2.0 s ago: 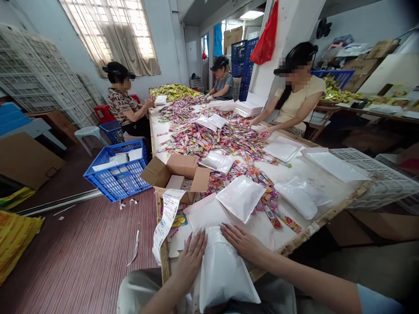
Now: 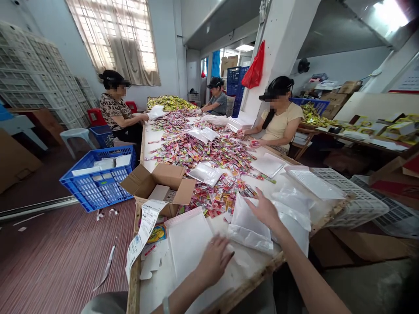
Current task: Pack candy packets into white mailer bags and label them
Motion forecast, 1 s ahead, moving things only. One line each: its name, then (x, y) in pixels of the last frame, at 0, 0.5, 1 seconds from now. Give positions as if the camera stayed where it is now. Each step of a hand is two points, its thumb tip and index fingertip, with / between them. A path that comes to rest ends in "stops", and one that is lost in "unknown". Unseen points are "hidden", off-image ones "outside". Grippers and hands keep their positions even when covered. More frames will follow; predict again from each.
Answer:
filled white mailer bag: (250, 225) (242, 210) (242, 210)
handful of pink candy packets: hidden (201, 194) (212, 212)
left hand: (232, 255)/(232, 245) (201, 272)/(210, 251) (212, 238)/(197, 209)
right hand: (249, 199)/(258, 188) (201, 197)/(196, 187) (211, 217)/(211, 207)

